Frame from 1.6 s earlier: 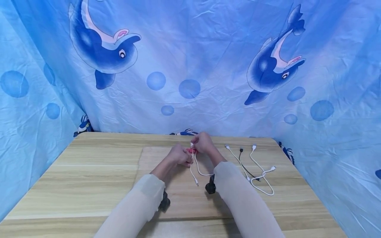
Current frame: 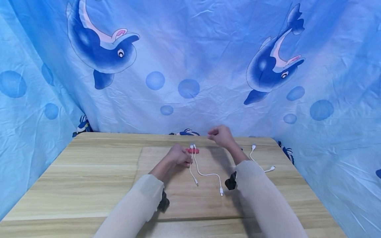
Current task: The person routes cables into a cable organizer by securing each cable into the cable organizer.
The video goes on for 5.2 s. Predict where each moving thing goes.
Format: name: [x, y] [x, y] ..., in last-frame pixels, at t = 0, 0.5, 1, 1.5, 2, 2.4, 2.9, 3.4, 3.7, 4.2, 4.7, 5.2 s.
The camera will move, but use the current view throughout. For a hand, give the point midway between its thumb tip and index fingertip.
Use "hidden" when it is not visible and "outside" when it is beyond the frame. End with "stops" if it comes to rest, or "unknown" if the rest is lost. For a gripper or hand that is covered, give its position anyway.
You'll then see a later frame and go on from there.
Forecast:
short white USB cable: [238, 161] [238, 161] [238, 161] [239, 162] [239, 161] [236, 159] [235, 157] [230, 148] [228, 143] [213, 138] [194, 143] [189, 149]
left hand: [188, 162] [188, 162] [188, 162] [189, 162] [188, 162] [189, 162] [189, 162] [187, 156] [190, 153] [191, 148] [189, 145] [185, 153]
right hand: [205, 136] [218, 136] [224, 143] [224, 148] [224, 148] [223, 143] [220, 136] [218, 128] [214, 124] [204, 121] [191, 126] [188, 129]

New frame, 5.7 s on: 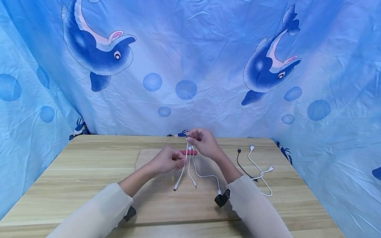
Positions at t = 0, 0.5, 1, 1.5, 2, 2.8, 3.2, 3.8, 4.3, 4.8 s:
right hand: [184, 140] [184, 146] [185, 149] [184, 148] [184, 148] [184, 147] [184, 148] [188, 146] [208, 144] [226, 147]

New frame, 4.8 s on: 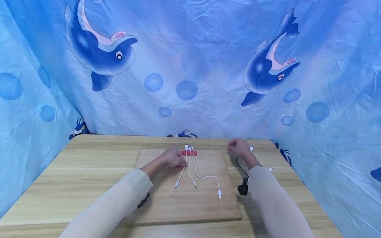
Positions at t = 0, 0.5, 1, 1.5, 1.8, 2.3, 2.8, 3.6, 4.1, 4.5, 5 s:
short black USB cable: [240, 167] [240, 167] [240, 168] [240, 168] [240, 166] [238, 163] [234, 154] [215, 144] [199, 143] [191, 145] [181, 153]
left hand: [182, 167] [182, 167] [182, 167] [182, 167] [182, 167] [182, 167] [182, 162] [195, 152] [195, 149] [187, 148] [179, 150]
right hand: [226, 148] [236, 148] [237, 152] [237, 151] [235, 148] [233, 141] [229, 135] [209, 126] [192, 128] [186, 127] [185, 130]

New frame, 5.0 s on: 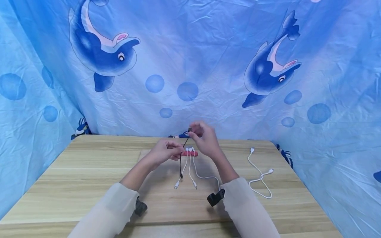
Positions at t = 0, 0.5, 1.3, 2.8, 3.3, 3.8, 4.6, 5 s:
short black USB cable: [181, 153] [182, 162] [183, 169] stops
left hand: [180, 151] [179, 158] [179, 167] stops
right hand: [185, 131] [183, 139] [181, 148] [180, 149] [187, 143] [203, 138] [233, 139] [245, 144]

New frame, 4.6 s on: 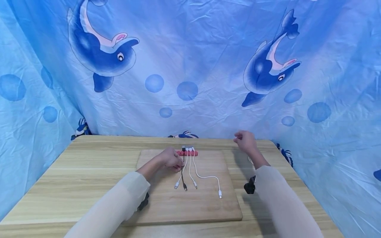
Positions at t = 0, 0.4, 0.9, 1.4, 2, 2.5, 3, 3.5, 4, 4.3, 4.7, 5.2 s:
long white USB cable: [252, 165] [252, 165] [260, 176] [259, 175] [259, 175] [260, 174] [254, 166] [238, 158] [219, 150] [203, 145] [190, 145] [176, 160]
left hand: [180, 167] [180, 167] [179, 167] [179, 167] [180, 167] [180, 167] [178, 165] [185, 157] [193, 142] [193, 132] [185, 136] [173, 139]
right hand: [233, 138] [245, 144] [252, 149] [250, 149] [249, 148] [248, 141] [242, 130] [234, 115] [219, 106] [204, 107] [189, 111] [182, 115]

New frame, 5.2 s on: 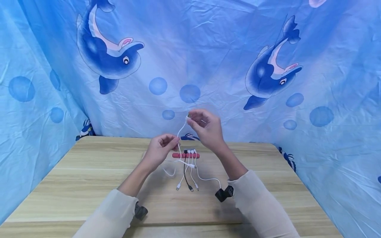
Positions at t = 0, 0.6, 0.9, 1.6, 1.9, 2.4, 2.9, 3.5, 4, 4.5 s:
long white USB cable: [177, 157] [170, 168] [168, 171] [167, 177] [168, 180] stops
left hand: [175, 141] [175, 149] [175, 154] [173, 164] [173, 167] stops
right hand: [185, 117] [181, 123] [180, 129] [179, 141] [179, 145] stops

